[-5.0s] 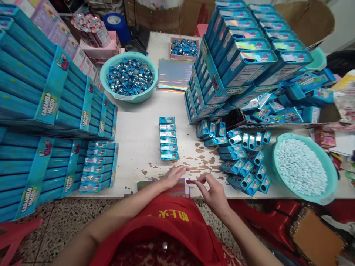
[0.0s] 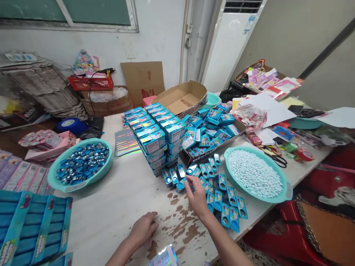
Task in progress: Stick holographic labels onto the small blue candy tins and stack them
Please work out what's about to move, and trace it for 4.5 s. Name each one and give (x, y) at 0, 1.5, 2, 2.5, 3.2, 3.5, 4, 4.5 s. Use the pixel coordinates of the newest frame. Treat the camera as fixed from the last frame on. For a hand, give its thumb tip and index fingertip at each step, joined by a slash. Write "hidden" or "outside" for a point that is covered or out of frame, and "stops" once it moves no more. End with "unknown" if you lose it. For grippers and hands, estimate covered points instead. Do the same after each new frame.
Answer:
holographic label sheets: (165, 258) hidden outside outside outside outside outside outside
stack of blue display trays: hidden outside outside outside (126, 228) (120, 217) (120, 218) hidden
blue display tray with white base: hidden hidden hidden hidden hidden hidden (134, 210) (129, 189)
left hand: (157, 225)/(159, 215) outside unknown

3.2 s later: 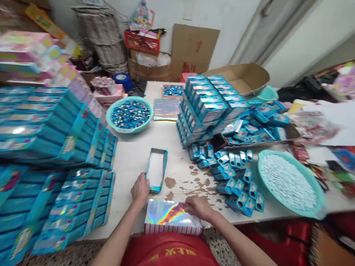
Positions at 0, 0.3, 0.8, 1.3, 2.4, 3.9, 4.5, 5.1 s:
holographic label sheets: (172, 217) (176, 208) (181, 199) stops
stack of blue display trays: (156, 170) (152, 161) (154, 162) hidden (148, 154) stops
blue display tray with white base: hidden hidden hidden (156, 141) (175, 166) (175, 166) (172, 172) (174, 174)
blue display tray with white base: hidden hidden (168, 159) (166, 143) (208, 191) (210, 185) stops
pair of small blue candy tins: hidden hidden hidden hidden (202, 149) (196, 154) (175, 161) (177, 158)
left hand: (147, 178)/(145, 174) (146, 167)/(143, 166) (145, 168)/(143, 163) unknown
right hand: (187, 207)/(189, 208) (187, 199)/(188, 196) (169, 158)/(169, 154) (173, 144)/(164, 145) (205, 178)/(204, 185) (202, 151)/(205, 147) (179, 174)/(183, 170) (182, 179)/(179, 175)

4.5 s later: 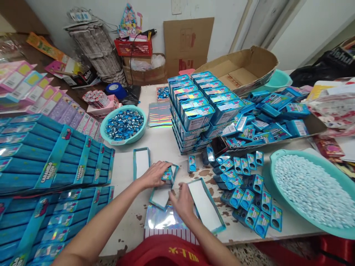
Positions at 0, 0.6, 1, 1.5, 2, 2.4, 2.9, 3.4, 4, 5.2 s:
blue display tray with white base: (163, 189) (169, 187) (170, 184) (170, 184) (170, 184) (172, 186) (171, 187) (174, 186) stops
blue display tray with white base: (205, 206) (205, 206) (205, 206) (205, 206) (205, 206) (205, 206) (205, 206) (207, 196) (203, 196) (203, 196)
pair of small blue candy tins: (168, 174) (172, 169) (170, 163) stops
pair of small blue candy tins: hidden hidden (193, 162) (194, 162) (198, 166) (174, 180) (172, 180) (171, 177) stops
pair of small blue candy tins: hidden hidden hidden hidden hidden hidden hidden (245, 195) (240, 195) (234, 192)
left hand: (164, 181)/(172, 166) (169, 175)/(178, 162) (193, 171)/(187, 156) (187, 164)/(192, 154) (194, 174)/(197, 155) (168, 189)/(174, 171) (171, 185)/(177, 172) (207, 198)/(210, 186) (231, 198)/(231, 192) (227, 199)/(232, 182)
right hand: (174, 187)/(179, 182) (180, 192)/(177, 186) (205, 159)/(210, 153) (201, 168)/(196, 161) (202, 176)/(204, 164) (182, 194)/(180, 190) (181, 195)/(179, 191) (246, 223)/(257, 220) (247, 188)/(256, 185) (238, 185)/(236, 183)

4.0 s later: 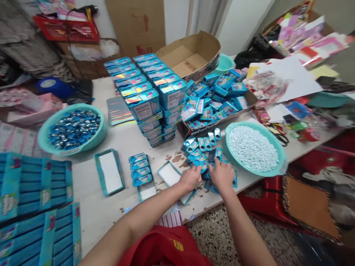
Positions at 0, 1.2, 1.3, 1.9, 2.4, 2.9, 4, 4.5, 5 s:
blue display tray with white base: (145, 183) (145, 183) (145, 183) (142, 186) (141, 184) (139, 183) (144, 173) stops
pair of small blue candy tins: (204, 171) (199, 170) (199, 169) (142, 195) (145, 193) (143, 191) (145, 188) stops
left hand: (198, 176)/(198, 171) (196, 178)/(197, 162) (196, 178)/(197, 160) (143, 201)/(143, 182) (144, 198)/(151, 182) (152, 196)/(153, 180) (180, 173)/(182, 164) (215, 174)/(213, 164) (176, 170)/(181, 160)
right hand: (209, 164)/(215, 159) (201, 163)/(200, 162) (205, 164)/(205, 161) (156, 195)/(153, 185) (157, 196)/(153, 182) (156, 196)/(153, 182) (196, 180)/(197, 174) (210, 186)/(225, 180) (209, 192)/(224, 184)

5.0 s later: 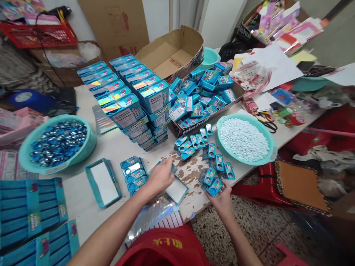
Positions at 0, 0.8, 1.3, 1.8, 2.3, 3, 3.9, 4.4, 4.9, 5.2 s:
blue display tray with white base: (172, 185) (172, 183) (172, 183) (172, 183) (172, 183) (172, 183) (164, 181) stops
pair of small blue candy tins: (212, 183) (161, 176) (165, 169) (160, 169) (156, 169) stops
small blue candy tin: (187, 153) (187, 153) (187, 153) (187, 155) (183, 175) (165, 179) stops
small blue candy tin: (181, 141) (181, 141) (181, 141) (182, 141) (177, 145) (157, 167) (172, 181) stops
small blue candy tin: hidden (208, 177) (208, 177) (208, 177) (208, 177) (208, 177) (208, 177) (208, 177) (205, 175) (193, 173)
handful of shiny blue round caps: hidden hidden hidden hidden hidden hidden hidden hidden (72, 148) (100, 158)
left hand: (172, 173)/(176, 162) (165, 168)/(162, 155) (160, 177)/(164, 161) (183, 141)/(180, 139) (173, 149)/(174, 142) (157, 174)/(151, 159) (171, 190)/(173, 184) (69, 149)/(71, 148) (86, 144)/(76, 149) unknown
right hand: (207, 189)/(221, 179) (161, 181)/(166, 166) (165, 185)/(172, 171) (182, 157)/(195, 148) (177, 180)/(188, 165) (164, 186)/(175, 170) (171, 191)/(179, 176) (170, 194)/(178, 178) (214, 176)/(205, 171) (194, 174)/(196, 170)

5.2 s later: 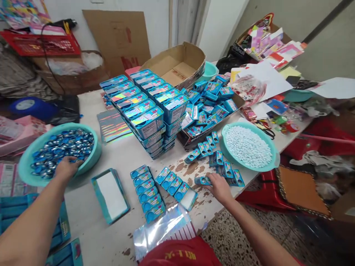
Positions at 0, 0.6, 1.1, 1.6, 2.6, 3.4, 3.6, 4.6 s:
handful of shiny blue round caps: (111, 168) (188, 192) (202, 201) (221, 197) hidden hidden hidden hidden
right hand: (205, 182)/(207, 178) (193, 181)/(182, 180) (199, 189)/(197, 184) (219, 189)/(216, 186) (211, 176)/(207, 185) (198, 155)/(196, 153) stops

